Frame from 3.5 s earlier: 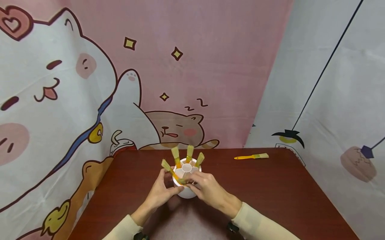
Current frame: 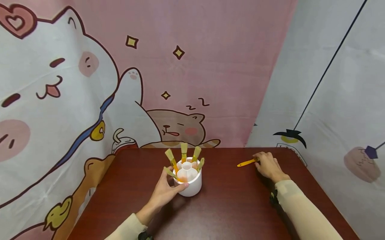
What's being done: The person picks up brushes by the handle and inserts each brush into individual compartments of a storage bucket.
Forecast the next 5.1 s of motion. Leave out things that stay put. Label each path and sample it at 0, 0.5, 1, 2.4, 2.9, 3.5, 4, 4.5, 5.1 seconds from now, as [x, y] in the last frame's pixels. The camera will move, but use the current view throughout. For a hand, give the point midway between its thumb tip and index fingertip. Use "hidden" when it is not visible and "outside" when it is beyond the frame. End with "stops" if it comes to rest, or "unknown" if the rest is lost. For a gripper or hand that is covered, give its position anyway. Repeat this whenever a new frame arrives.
paintbrush with yellow-orange handle: [253, 161] [252, 160] [253, 162] [235, 168] [229, 169] [219, 173] [213, 175] [204, 176] [195, 174]
right hand: [259, 161] [262, 163] [262, 167] [241, 165] [235, 162] [225, 170] [217, 172] [207, 172] [199, 170]

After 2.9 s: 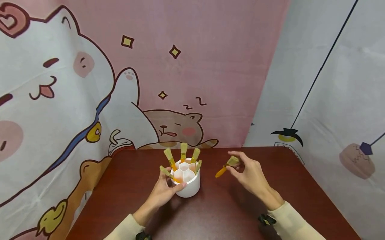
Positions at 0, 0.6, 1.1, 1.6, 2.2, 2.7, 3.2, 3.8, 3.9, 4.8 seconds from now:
paintbrush with yellow-orange handle: [227, 167] [218, 170] [211, 172] [202, 172] [194, 170] [191, 167] [191, 170] [189, 175] stops
right hand: [233, 161] [223, 169] [214, 171] [205, 171] [197, 169] [195, 167] [194, 172] [194, 176] stops

